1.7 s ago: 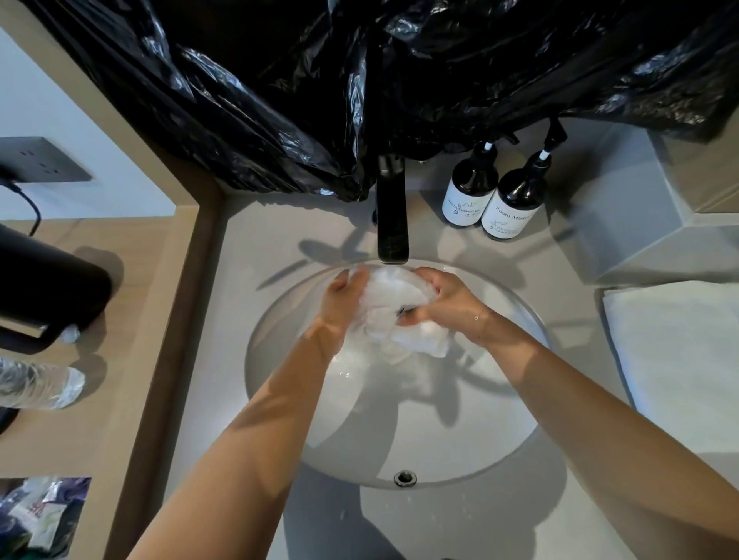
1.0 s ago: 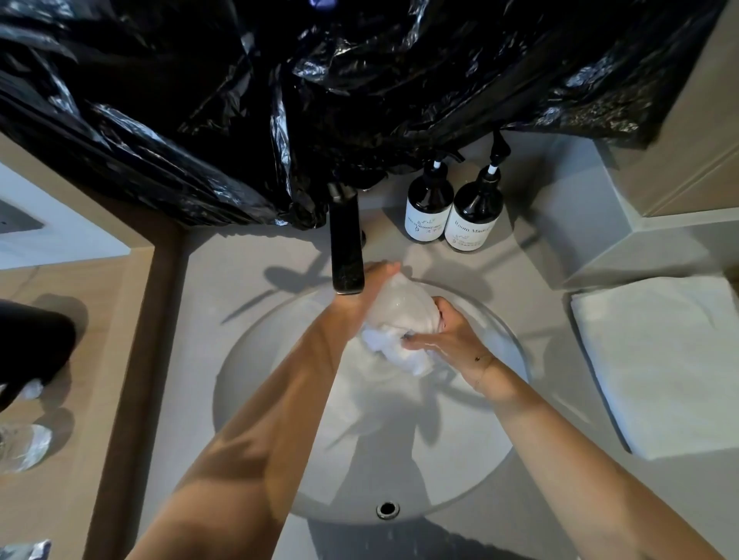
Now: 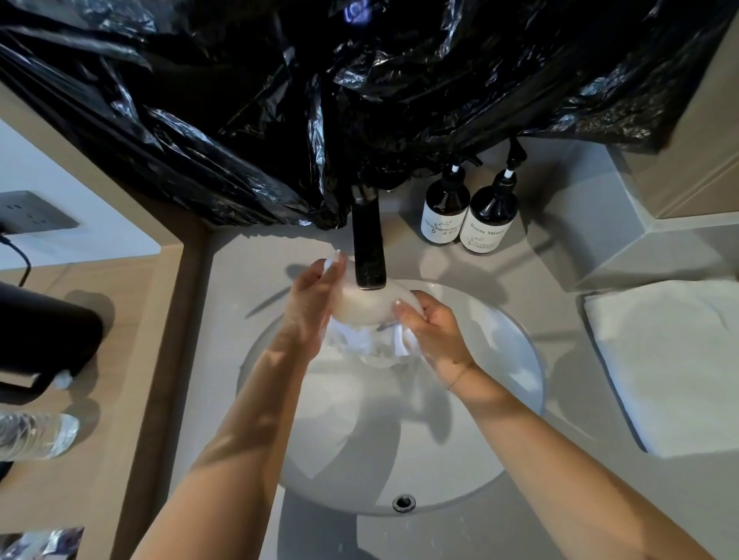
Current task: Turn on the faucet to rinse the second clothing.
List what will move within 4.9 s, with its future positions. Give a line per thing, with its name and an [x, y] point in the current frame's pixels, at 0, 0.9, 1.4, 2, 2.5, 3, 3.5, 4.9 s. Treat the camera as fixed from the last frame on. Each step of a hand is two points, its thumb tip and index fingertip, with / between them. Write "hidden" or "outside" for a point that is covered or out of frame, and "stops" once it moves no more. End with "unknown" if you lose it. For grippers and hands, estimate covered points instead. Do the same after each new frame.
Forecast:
white garment: [369, 316] [407, 323] [419, 318] [460, 343] [413, 333] [393, 327] [332, 306] [386, 331]
left hand: [344, 253]/[355, 271] [391, 327]/[375, 310] [365, 346]/[353, 337] [424, 387]/[406, 348] [392, 315]/[388, 296] [404, 323]/[407, 302] [338, 307]/[348, 294] [366, 328]/[379, 326]
right hand: [395, 305]/[389, 307] [448, 275]/[465, 307] [442, 270]/[439, 279] [477, 321]/[475, 322] [459, 355]/[480, 363] [384, 373]/[426, 284] [332, 347]/[345, 310] [371, 353]/[420, 295]

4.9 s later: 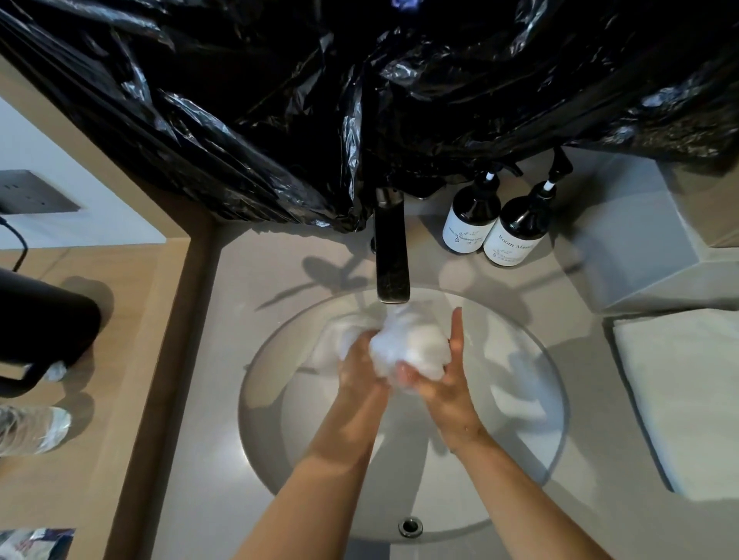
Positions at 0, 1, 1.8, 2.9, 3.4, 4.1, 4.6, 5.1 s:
white garment: [402, 344] [386, 371] [383, 355] [378, 348] [427, 383] [430, 391] [385, 393] [360, 349]
left hand: [380, 338]/[392, 336] [376, 378]/[384, 338] [366, 382]/[366, 326] [304, 330]/[323, 324] [387, 403]/[386, 395] [362, 360]/[378, 349] [331, 340]/[363, 339] [288, 299]/[320, 295]
right hand: [387, 370]/[440, 307] [436, 340]/[429, 348] [414, 303]/[380, 322] [485, 317]/[461, 313] [502, 276]/[481, 293] [533, 256]/[478, 279] [439, 393]/[423, 362] [376, 404]/[385, 390]

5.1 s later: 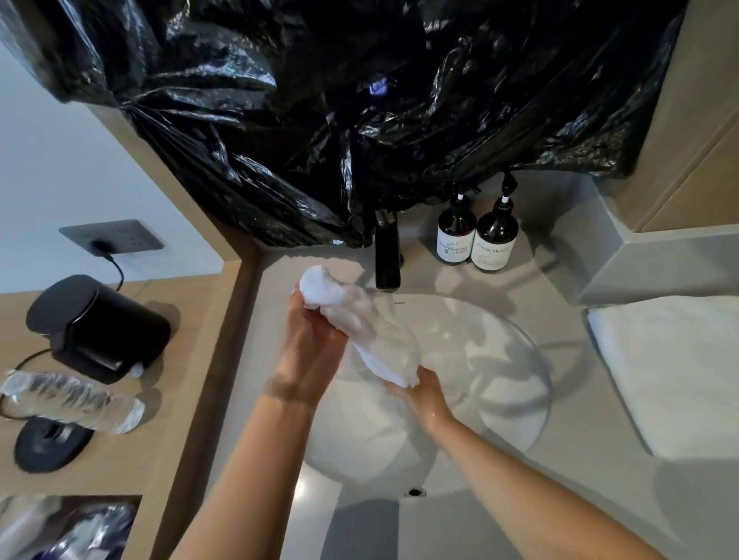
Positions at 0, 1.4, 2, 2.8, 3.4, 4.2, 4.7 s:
white garment: [364, 329] [392, 280] [402, 293] [355, 344] [371, 328] [412, 338] [418, 334]
left hand: [308, 285]/[330, 281] [354, 303]/[350, 261] [411, 282]/[408, 238] [313, 361]/[311, 336] [332, 366]/[341, 378] [387, 313]/[402, 317] [377, 300]/[415, 309]
right hand: [382, 382]/[389, 371] [444, 325]/[448, 313] [365, 364]/[402, 323] [400, 323]/[386, 327] [411, 304]/[386, 302] [457, 348]/[446, 324] [463, 331]/[438, 323]

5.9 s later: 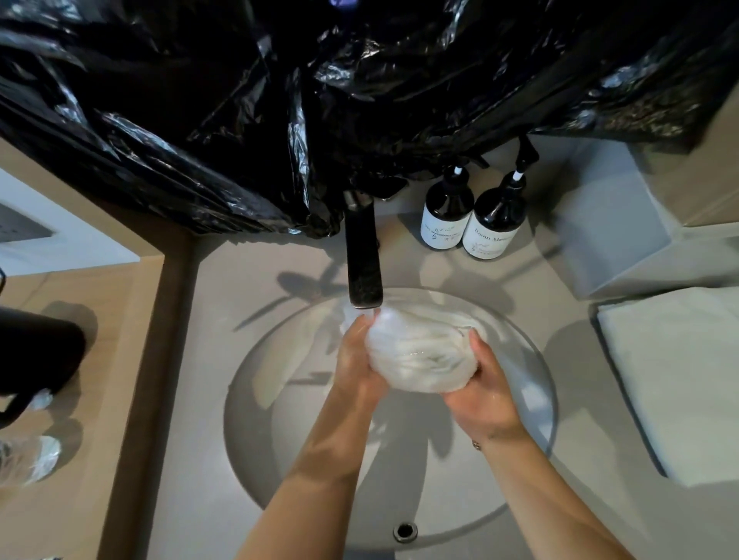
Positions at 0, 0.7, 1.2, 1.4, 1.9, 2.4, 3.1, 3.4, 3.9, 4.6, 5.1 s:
white garment: [416, 348] [389, 356] [331, 355] [330, 352] [398, 349] [428, 360] [407, 354] [365, 358] [334, 351] [390, 340] [387, 368]
left hand: [383, 315]/[399, 323] [355, 322]/[384, 328] [310, 355]/[333, 345] [306, 355]/[328, 345] [364, 313]/[387, 317] [409, 333]/[425, 336] [377, 332]/[392, 313] [327, 329]/[331, 340] [297, 345]/[316, 337] [363, 320]/[384, 329] [361, 365]/[373, 356]
right hand: [471, 338]/[440, 330] [437, 328]/[397, 331] [323, 314]/[329, 310] [322, 309]/[326, 307] [437, 326]/[418, 326] [475, 345]/[441, 344] [455, 332]/[419, 334] [398, 327]/[379, 331] [365, 314]/[354, 323] [437, 316]/[410, 317] [420, 344]/[406, 334]

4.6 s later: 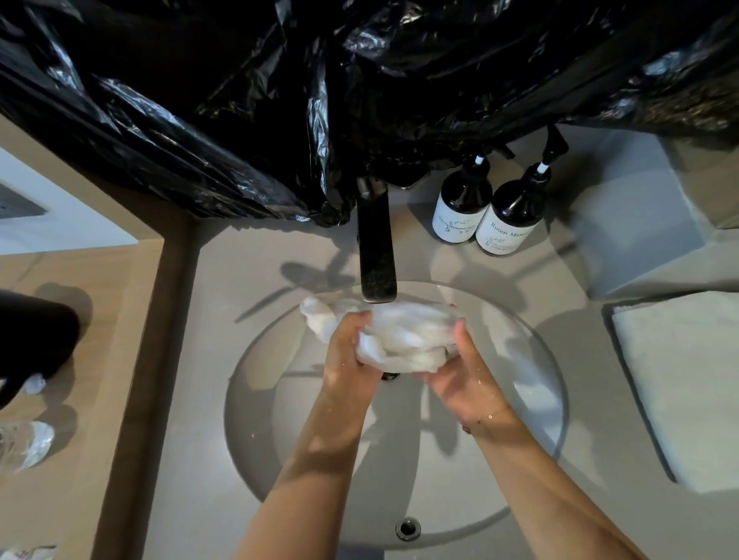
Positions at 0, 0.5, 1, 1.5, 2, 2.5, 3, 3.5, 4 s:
white garment: [398, 335] [395, 364] [389, 384] [379, 381] [406, 371] [432, 351] [380, 336] [399, 343] [372, 339]
left hand: [372, 314]/[392, 323] [368, 360]/[380, 351] [375, 355]/[383, 359] [378, 366]/[368, 373] [358, 317]/[403, 337] [378, 288]/[403, 299] [321, 355]/[341, 355] [361, 323]/[376, 331] [363, 344]/[388, 319]
right hand: [450, 312]/[419, 311] [431, 341]/[415, 329] [418, 352]/[406, 355] [398, 380]/[388, 378] [456, 343]/[416, 353] [488, 336]/[433, 337] [432, 307]/[406, 299] [430, 333]/[395, 327] [422, 306]/[385, 316]

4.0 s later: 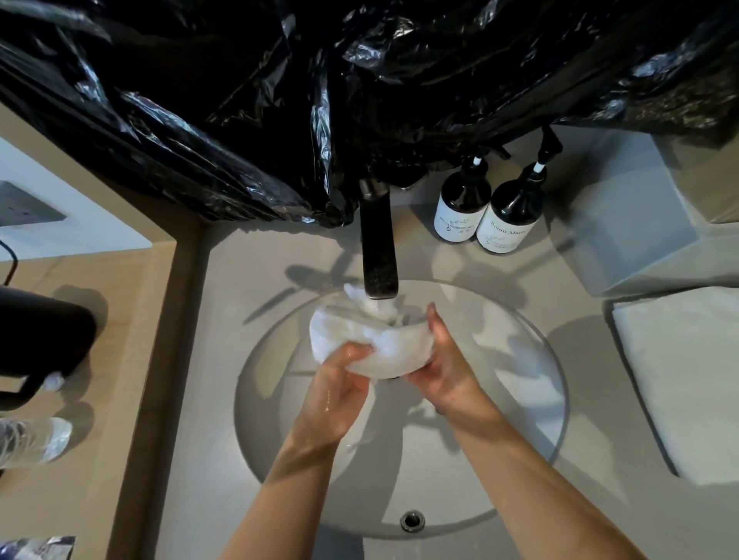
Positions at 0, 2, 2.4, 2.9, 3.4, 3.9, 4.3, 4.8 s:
white garment: [375, 336] [367, 332] [442, 337] [390, 343] [353, 343] [412, 340] [437, 359] [400, 320]
left hand: [367, 340]/[391, 316] [328, 314]/[351, 314] [418, 290]/[440, 305] [355, 333]/[375, 326] [347, 334]/[363, 336] [384, 307]/[399, 317] [438, 331]/[430, 319] [383, 301]/[404, 292]
right hand: [424, 303]/[389, 314] [403, 308]/[379, 306] [479, 332]/[454, 319] [420, 311]/[395, 316] [350, 323]/[344, 317] [446, 367]/[443, 321] [477, 352]/[458, 350] [455, 311]/[430, 315]

